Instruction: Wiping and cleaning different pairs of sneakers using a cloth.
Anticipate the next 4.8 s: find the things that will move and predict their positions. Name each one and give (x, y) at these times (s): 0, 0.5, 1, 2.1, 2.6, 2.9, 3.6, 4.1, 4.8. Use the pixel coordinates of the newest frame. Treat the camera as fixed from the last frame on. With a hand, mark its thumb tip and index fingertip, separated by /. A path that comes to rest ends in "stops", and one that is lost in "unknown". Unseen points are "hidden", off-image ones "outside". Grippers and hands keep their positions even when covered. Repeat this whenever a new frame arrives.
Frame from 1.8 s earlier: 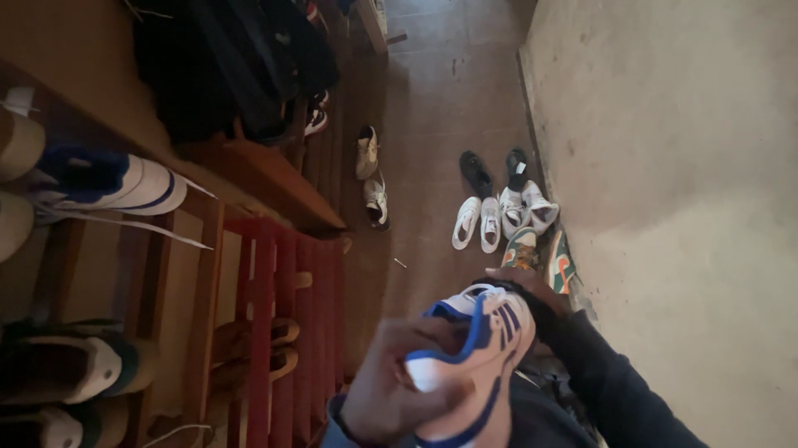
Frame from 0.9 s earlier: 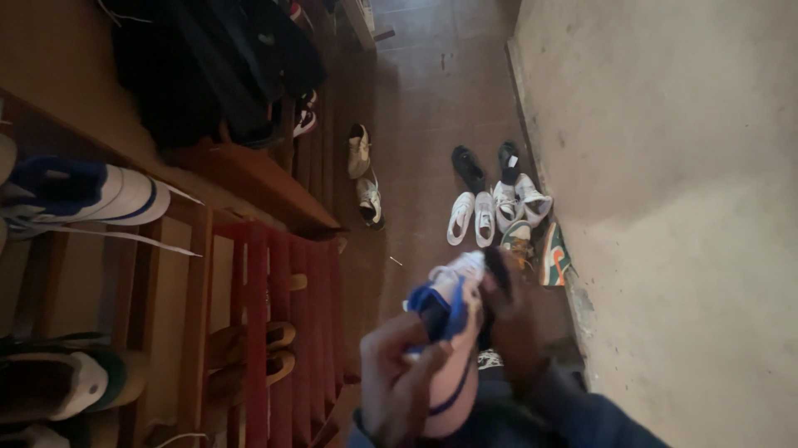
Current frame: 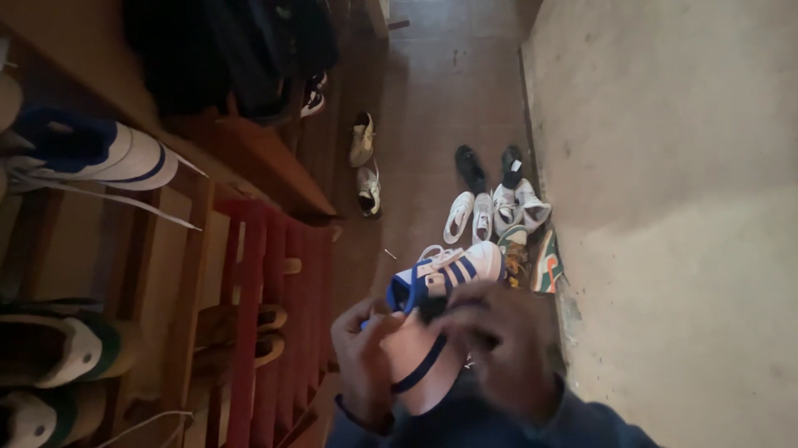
white sneaker with blue stripes: (430, 317) (435, 326) (435, 316) (425, 324) (437, 317) (437, 319) (427, 261) (422, 291) (403, 265)
black cloth: (446, 314) (472, 304) (416, 334) (437, 311) (453, 292) (449, 284) (447, 296) (438, 232) (494, 305)
left hand: (392, 316)/(384, 332) (377, 318)/(382, 309) (398, 318)/(394, 296) (392, 293)/(409, 306) (420, 292)/(432, 315) (423, 294)/(450, 327) (324, 255)/(422, 257) (369, 283)/(444, 291) (259, 267)/(360, 249)
right hand: (458, 331)/(445, 326) (475, 312)/(474, 297) (440, 339)/(425, 342) (420, 324)/(419, 300) (440, 350)/(433, 282) (457, 346)/(429, 280) (454, 327)/(451, 285) (433, 248)/(423, 207) (465, 326)/(500, 262)

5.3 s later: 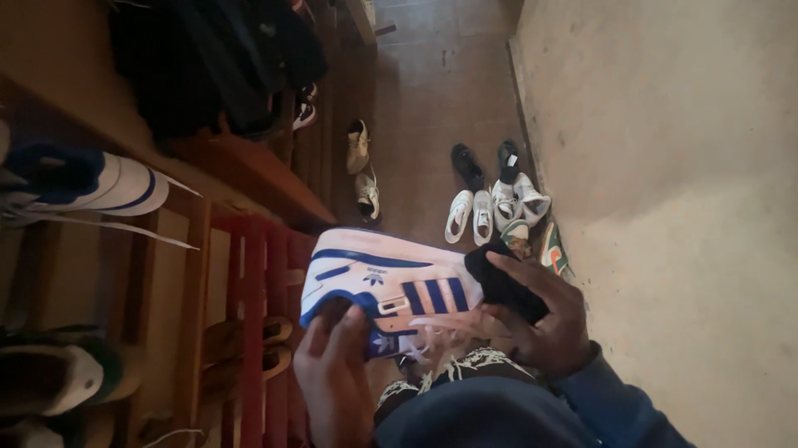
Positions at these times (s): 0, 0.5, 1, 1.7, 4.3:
white sneaker with blue stripes: (399, 292) (417, 312) (418, 330) (397, 312) hidden
black cloth: (501, 281) (508, 281) (502, 270) (457, 268) (372, 354)
left hand: (352, 307)/(357, 298) (400, 335)/(412, 323) (405, 351)/(432, 324) (380, 313)/(420, 284) unknown
right hand: (490, 305)/(496, 255) (498, 309)/(494, 256) (487, 289)/(486, 247) (462, 304)/(456, 261) (392, 363)/(387, 359)

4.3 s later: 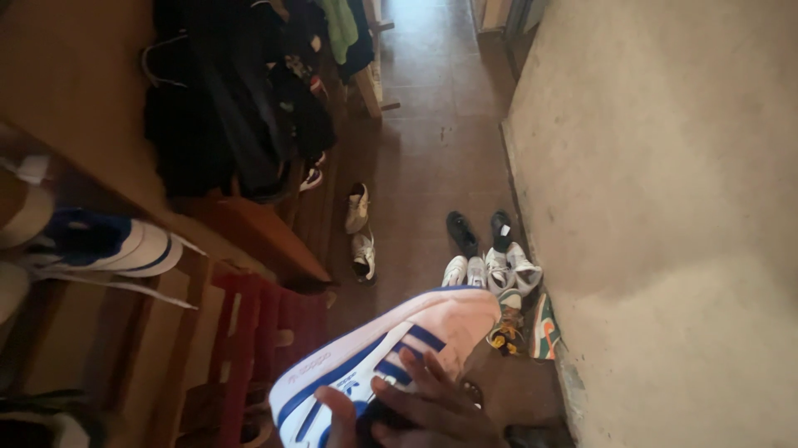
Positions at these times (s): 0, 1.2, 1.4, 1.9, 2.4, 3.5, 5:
white sneaker with blue stripes: hidden (395, 344) (412, 349) (407, 331) (394, 402) (263, 433) outside
black cloth: (380, 421) (404, 422) (397, 407) (396, 391) (451, 322) hidden (139, 351)
right hand: (400, 432)/(394, 427) (415, 441)/(396, 427) (396, 438)/(382, 401) (401, 429)/(387, 379) (459, 318)/(453, 307) outside/(344, 440) (45, 314)/(55, 330)

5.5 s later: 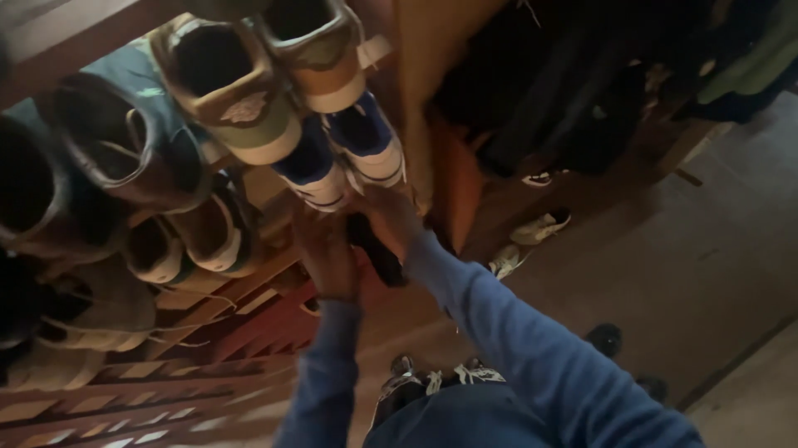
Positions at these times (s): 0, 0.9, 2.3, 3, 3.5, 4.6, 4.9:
white sneaker with blue stripes: (309, 168) outside stops
black cloth: (377, 251) (487, 429) outside outside outside outside outside
left hand: (340, 220)/(307, 200) (496, 414)/(505, 403) outside outside outside outside outside
right hand: (354, 194)/(347, 184) (503, 437)/(510, 422) outside outside outside outside outside

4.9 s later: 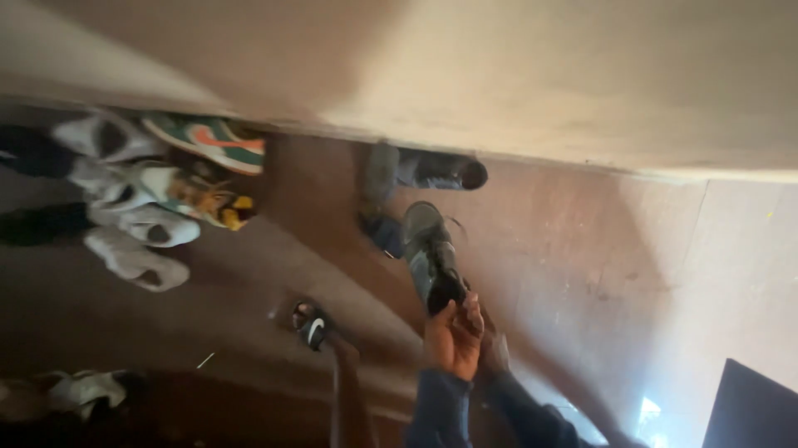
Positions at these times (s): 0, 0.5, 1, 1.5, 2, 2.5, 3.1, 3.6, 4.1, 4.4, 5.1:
black cloth: (451, 320) (437, 432) outside hidden hidden hidden hidden hidden hidden hidden hidden
dark grey high-top sneaker: (431, 255) (357, 281) (223, 417) hidden outside outside outside outside outside outside outside
left hand: (448, 301)/(460, 294) (366, 360)/(363, 367) outside unknown
right hand: (450, 353)/(451, 338) outside/(387, 431) outside unknown

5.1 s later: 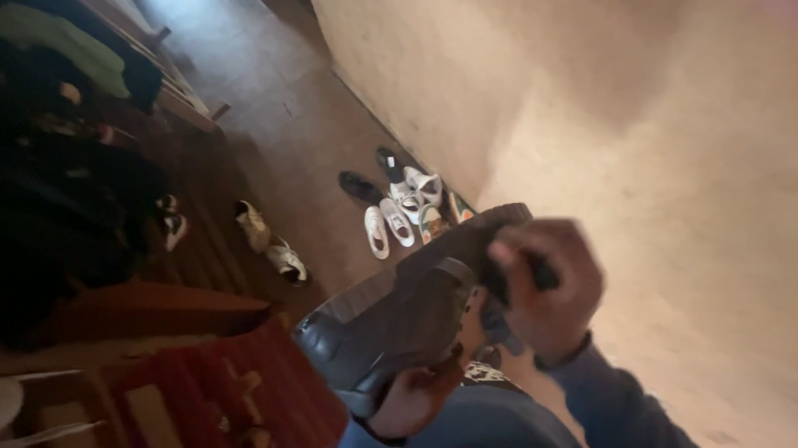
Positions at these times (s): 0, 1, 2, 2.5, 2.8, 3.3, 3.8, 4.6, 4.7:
black cloth: (514, 268) (458, 288) (388, 303) (468, 295) (458, 267) (426, 240) (450, 269) (416, 275) (396, 257)
dark grey high-top sneaker: (399, 311) (390, 310) (375, 338) (388, 301) (395, 329) (433, 319) (408, 289) (406, 297) (401, 290)
left hand: (418, 366)/(453, 350) (449, 378)/(453, 371) (425, 328)/(447, 314) (460, 361)/(463, 326) (470, 373)/(472, 311) (490, 378)/(493, 344) (482, 346)/(466, 254) (478, 329)/(477, 280) (463, 322)/(462, 275)
right hand: (488, 260)/(490, 255) (453, 290)/(454, 294) (393, 341)/(374, 328) (447, 307)/(439, 303) (412, 280)/(398, 271) (391, 263)/(396, 258) (457, 293)/(445, 265) (392, 279)/(378, 257) (400, 297)/(378, 258)

